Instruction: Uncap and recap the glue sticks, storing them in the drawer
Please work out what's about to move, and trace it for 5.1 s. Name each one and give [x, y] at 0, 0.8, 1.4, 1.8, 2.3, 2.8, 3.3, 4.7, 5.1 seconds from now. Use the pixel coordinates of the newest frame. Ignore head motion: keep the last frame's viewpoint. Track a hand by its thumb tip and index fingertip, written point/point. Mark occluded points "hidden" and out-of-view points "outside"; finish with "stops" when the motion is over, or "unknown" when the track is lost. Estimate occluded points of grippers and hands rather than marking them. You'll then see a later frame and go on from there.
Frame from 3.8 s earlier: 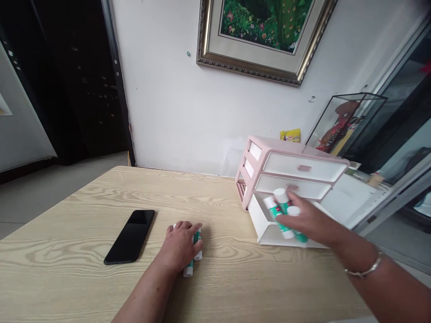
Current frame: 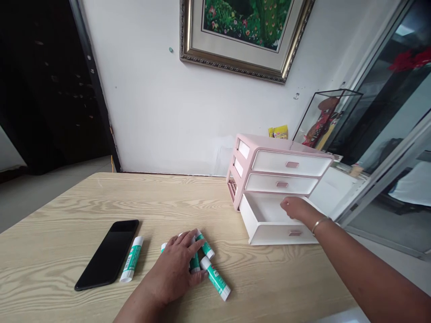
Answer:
white bottom drawer with pink handle: [279, 223] [289, 220] [273, 205] stops
green and white glue stick: [131, 259] [131, 259] [131, 259] [137, 255] [143, 250] [142, 260] [145, 262] [148, 265] [147, 267]
green and white glue stick: [215, 278] [215, 278] [215, 278] [215, 278] [215, 278] [214, 277] [212, 275] [207, 276] [206, 277]
white glue stick cap: [138, 241] [138, 241] [138, 241] [142, 242] [146, 244] [146, 245] [150, 249] [152, 252] [151, 253]
left hand: [201, 273]/[206, 241] [205, 269]/[205, 241] [190, 237]/[188, 227] [173, 226]/[174, 226] [151, 240]/[152, 236] [147, 269]/[146, 253] [141, 275]/[141, 257] [151, 269]/[145, 258] [151, 269]/[145, 258]

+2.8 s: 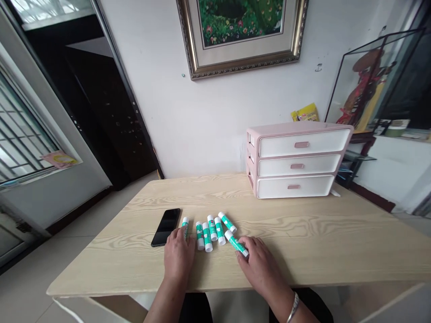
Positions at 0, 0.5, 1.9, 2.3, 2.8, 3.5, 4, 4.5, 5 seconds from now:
green and white glue stick: [185, 229] [186, 230] [188, 234] [187, 236] [186, 235] [200, 286] [212, 322] [186, 287] [179, 229]
green and white glue stick: [236, 244] [235, 242] [229, 242] [228, 243] stops
white glue stick cap: [185, 220] [188, 223] [190, 225] [190, 226] [190, 226] [217, 267] [253, 257] [288, 246] [273, 242]
left hand: [189, 236]/[187, 227] [185, 239]/[184, 230] [191, 237]/[187, 231] [191, 237]/[187, 231] [190, 236]/[189, 239] [212, 289]/[215, 275] outside/[240, 318] [188, 276]/[193, 266] [181, 232]/[179, 227]
right hand: [242, 252]/[239, 245] [239, 251]/[236, 244] [234, 241]/[234, 228] [237, 240]/[235, 231] [237, 240]/[235, 232] [219, 264]/[218, 267] [225, 287]/[217, 289] [284, 233]/[275, 233] [273, 232]/[268, 233]

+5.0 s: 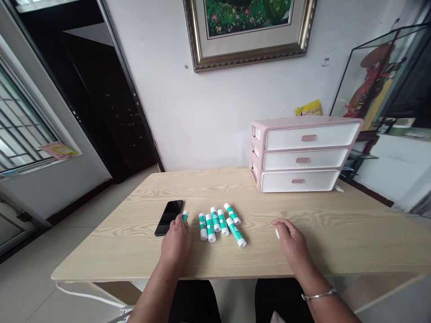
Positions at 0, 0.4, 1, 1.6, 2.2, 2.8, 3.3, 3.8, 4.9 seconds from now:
green and white glue stick: [203, 226] [203, 226] [203, 227] [202, 236] [202, 234] [211, 246] [228, 286] [215, 290] [192, 221]
white glue stick cap: [277, 233] [272, 236] [274, 237] [266, 228] [257, 213] stops
white glue stick cap: hidden hidden hidden hidden [207, 232] [217, 238] [252, 237] [298, 235] [277, 219]
left hand: [185, 222]/[183, 218] [188, 223]/[184, 219] [196, 232]/[207, 226] [195, 240]/[208, 237] [201, 240]/[206, 228] [213, 253]/[215, 237] [244, 299]/[247, 280] [218, 288]/[224, 282] [194, 224]/[191, 219]
right hand: [277, 223]/[272, 225] [272, 226]/[268, 230] [272, 226]/[269, 230] [265, 225]/[264, 224] [259, 215]/[251, 209] [254, 214]/[248, 214] [233, 262]/[229, 266] [294, 224]/[285, 224] [273, 218]/[272, 213]

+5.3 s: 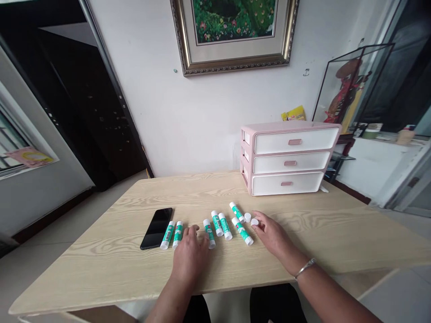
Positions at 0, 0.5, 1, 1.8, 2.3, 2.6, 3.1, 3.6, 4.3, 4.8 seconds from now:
green and white glue stick: [209, 233] [209, 230] [216, 255] outside [207, 274] [195, 253] [193, 231] [187, 230] [183, 235] [183, 235]
white glue stick cap: [206, 223] [207, 222] hidden hidden [290, 261] [284, 238] [284, 233] [280, 233] [267, 229] [261, 229]
right hand: [255, 225]/[249, 213] [255, 227]/[250, 212] [268, 221]/[264, 217] [237, 293]/[224, 293] [285, 248]/[275, 249] [287, 227]/[279, 224] [286, 224]/[279, 223] [279, 222]/[275, 223] [266, 230]/[262, 219] [265, 232]/[256, 219]

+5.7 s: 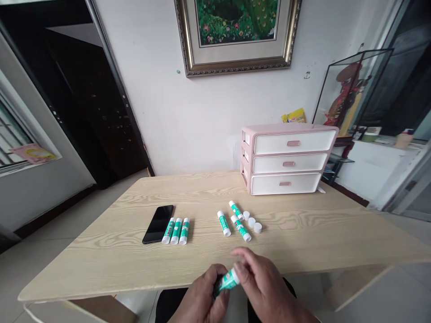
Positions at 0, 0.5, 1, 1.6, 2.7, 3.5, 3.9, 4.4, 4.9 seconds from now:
green and white glue stick: [228, 281] [228, 319] [212, 262] [201, 226] [194, 231] stops
green and white glue stick: [224, 223] [224, 223] [224, 223] [224, 223] [224, 223] [218, 224] [234, 280] [237, 315] [217, 262]
white glue stick cap: [236, 275] [268, 259] [301, 242] [280, 230] [264, 225] stops
white glue stick cap: [220, 214] [220, 214] [220, 214] [220, 214] [220, 214] [222, 217] [243, 273] [272, 252] [297, 234]
right hand: [238, 263]/[231, 263] [233, 296]/[221, 297] [299, 234]/[288, 232] [281, 220]/[276, 220] [265, 230]/[260, 218] [272, 225]/[269, 220] [245, 263]/[241, 268] [239, 293]/[226, 295] [301, 224]/[293, 221]

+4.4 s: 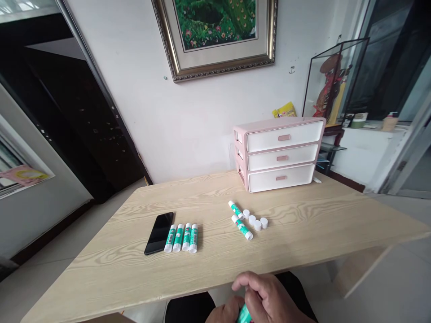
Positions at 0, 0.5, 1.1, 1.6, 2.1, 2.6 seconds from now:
green and white glue stick: [244, 314] [221, 263] [205, 231] [198, 230] [197, 238] [197, 238]
green and white glue stick: [242, 228] [242, 228] [242, 228] [242, 228] [242, 227] [228, 229]
white glue stick cap: [273, 247] [295, 225] [289, 223] [275, 219] [270, 228] [271, 229]
right hand: [245, 292]/[232, 295] [298, 215]/[291, 213] [290, 214]/[284, 214] [273, 220]/[272, 210] [273, 224]/[269, 211] [273, 230]/[271, 225]

